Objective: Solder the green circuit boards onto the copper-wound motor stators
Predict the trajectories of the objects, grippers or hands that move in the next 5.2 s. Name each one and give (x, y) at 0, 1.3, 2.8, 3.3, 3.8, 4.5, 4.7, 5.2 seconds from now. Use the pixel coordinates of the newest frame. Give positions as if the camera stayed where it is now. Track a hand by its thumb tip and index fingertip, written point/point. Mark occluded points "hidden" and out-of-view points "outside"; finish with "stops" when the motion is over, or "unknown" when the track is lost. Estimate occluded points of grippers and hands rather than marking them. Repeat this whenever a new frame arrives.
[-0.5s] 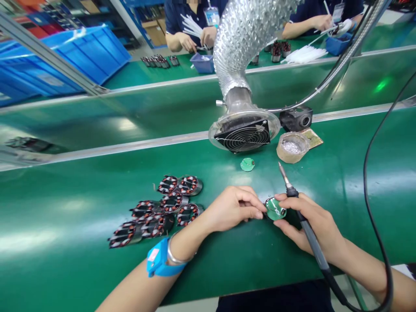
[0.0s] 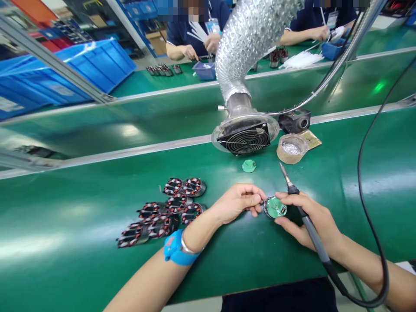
soldering iron: (307, 222) (305, 227) (318, 221) (312, 214) (304, 207) (343, 205) stops
left hand: (267, 198)/(266, 201) (280, 215)/(277, 217) (275, 215)/(279, 216) (288, 211)/(279, 212) (278, 205)/(271, 207) (272, 204)/(271, 208) stops
right hand: (280, 216)/(281, 202) (291, 215)/(278, 211) (299, 213)/(288, 205) (290, 213)/(282, 195) (286, 199)/(278, 196) (316, 206)/(302, 203) (314, 206)/(301, 208) (317, 207)/(300, 210)

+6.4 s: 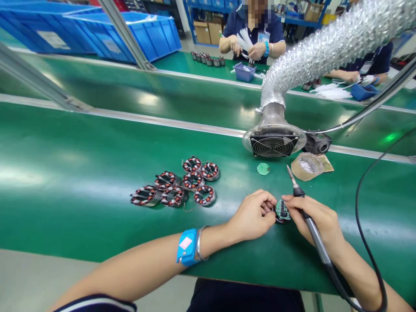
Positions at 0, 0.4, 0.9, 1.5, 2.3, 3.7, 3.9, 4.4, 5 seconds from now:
soldering iron: (310, 224) (313, 223) (314, 223) (311, 222) (301, 233) (301, 235) stops
round green circuit board with stator: (282, 210) (283, 211) (285, 212) (282, 213) (282, 215) (283, 215) (283, 216) stops
left hand: (272, 216)/(276, 209) (273, 215)/(277, 208) (273, 217)/(276, 210) (285, 235)/(289, 204) (280, 226)/(288, 206) (270, 213)/(274, 215) (274, 209)/(271, 220) (277, 214)/(272, 226) (269, 219)/(271, 220)
right hand: (290, 209)/(285, 208) (293, 219)/(288, 211) (289, 221)/(291, 208) (283, 222)/(289, 205) (280, 225)/(291, 212) (280, 226)/(288, 210) (279, 227)/(288, 211) stops

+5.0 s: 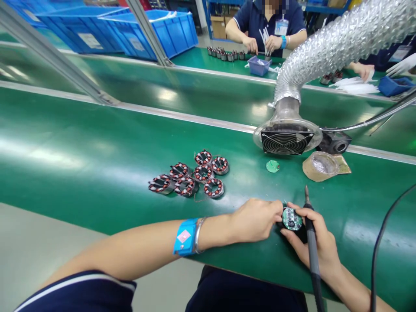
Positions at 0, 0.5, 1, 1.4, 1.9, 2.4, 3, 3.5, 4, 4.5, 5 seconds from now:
soldering iron: (312, 239) (310, 240) (304, 240) (312, 238) (330, 236) (300, 213) (301, 225) (312, 223) (311, 223) (306, 225) (304, 226)
round green circuit board with stator: (292, 219) (291, 219) (290, 217) (289, 217) (278, 244) stops
round green circuit board: (273, 166) (273, 166) (273, 166) (273, 166) (273, 166) (289, 205) hidden hidden hidden hidden hidden
copper-wound motor stator: (203, 159) (203, 159) (203, 159) (203, 159) (203, 159) (235, 179) (284, 210) (290, 208) (286, 208) stops
left hand: (276, 217)/(278, 219) (278, 219)/(275, 218) (274, 227)/(279, 216) (260, 214)/(265, 205) (263, 179)/(271, 166) (230, 172)/(234, 151) (274, 211)/(292, 206) (264, 202)/(258, 200) (275, 213)/(273, 214) (276, 212)/(275, 204) (274, 217)/(277, 219)
right hand: (286, 229)/(296, 213) (284, 228)/(294, 212) (284, 227)/(293, 211) (287, 230)/(300, 211) (306, 225)/(312, 219) (288, 205)/(289, 195) (283, 220)/(288, 200) (286, 218)/(298, 203) (281, 222)/(296, 203) (283, 220)/(292, 203) (282, 219)/(290, 202)

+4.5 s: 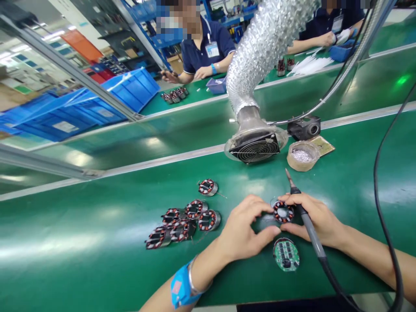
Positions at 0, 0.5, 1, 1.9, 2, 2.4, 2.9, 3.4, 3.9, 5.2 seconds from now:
soldering iron: (307, 220) (305, 223) (302, 222) (321, 213) (321, 213) (336, 211) (304, 220) (306, 221) (341, 241) (335, 233)
round green circuit board: hidden hidden hidden (299, 199) (297, 198) (302, 201) (277, 213) (276, 216) (281, 213) (280, 213)
copper-wound motor stator: (283, 211) (283, 211) (283, 212) (284, 213) (284, 213) (285, 216) (275, 216) (278, 219) hidden hidden
left hand: (272, 220)/(269, 212) (272, 226)/(276, 227) (259, 240)/(265, 245) (257, 208)/(256, 209) (267, 215)/(268, 208) (276, 217)/(277, 217) (266, 205)/(274, 197) (279, 214)/(276, 215) (275, 218)/(277, 220) (276, 218)/(278, 220)
right hand: (285, 223)/(285, 204) (283, 224)/(284, 203) (282, 223)/(285, 204) (296, 222)/(296, 198) (303, 211)/(301, 198) (311, 208)/(305, 198) (295, 217)/(274, 209) (284, 209)/(276, 208) (317, 229)/(298, 208) (314, 223)/(298, 209)

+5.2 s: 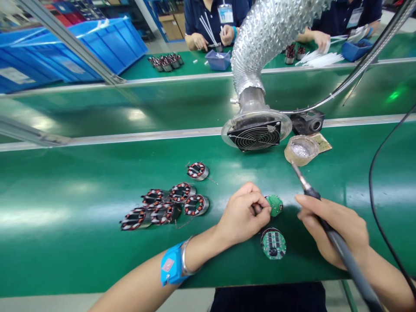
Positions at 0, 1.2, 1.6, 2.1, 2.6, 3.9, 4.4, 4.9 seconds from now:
soldering iron: (330, 231) (307, 232) (355, 259) (348, 261) (345, 260) (304, 216) (304, 213) (330, 225)
left hand: (267, 210)/(269, 212) (271, 215)/(269, 219) (268, 215)/(269, 221) (270, 216)/(272, 220) (269, 215)/(270, 220) (273, 211)/(270, 214) (267, 208)/(266, 211) (263, 210)/(263, 213)
right hand: (307, 218)/(296, 204) (291, 213)/(280, 214) (326, 246)/(311, 226) (322, 249)/(308, 237) (321, 248)/(305, 236) (283, 210)/(273, 198) (282, 203)/(274, 197) (305, 216)/(291, 196)

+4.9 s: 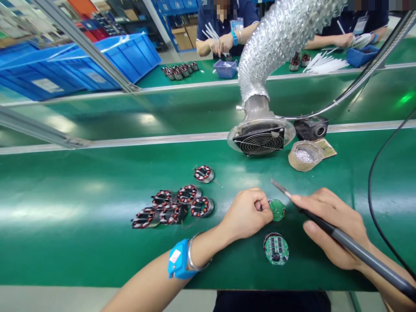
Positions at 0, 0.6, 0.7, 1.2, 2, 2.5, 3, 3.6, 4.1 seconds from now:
soldering iron: (333, 231) (337, 256) (336, 258) (341, 200) (300, 219) (304, 230) (305, 224) (307, 216) (301, 220)
left hand: (266, 214)/(267, 217) (266, 214)/(266, 216) (266, 214)/(266, 216) (268, 214)/(265, 216) (269, 221)/(272, 208) (271, 221)/(268, 214) (271, 223)/(266, 216) (284, 232)/(278, 220) (281, 227)/(281, 207)
right hand: (308, 222)/(294, 201) (315, 246)/(299, 235) (313, 247)/(297, 236) (320, 186)/(317, 173) (277, 205)/(271, 205) (284, 225)/(271, 212) (278, 230)/(275, 213) (280, 228)/(279, 203) (277, 227)/(276, 201)

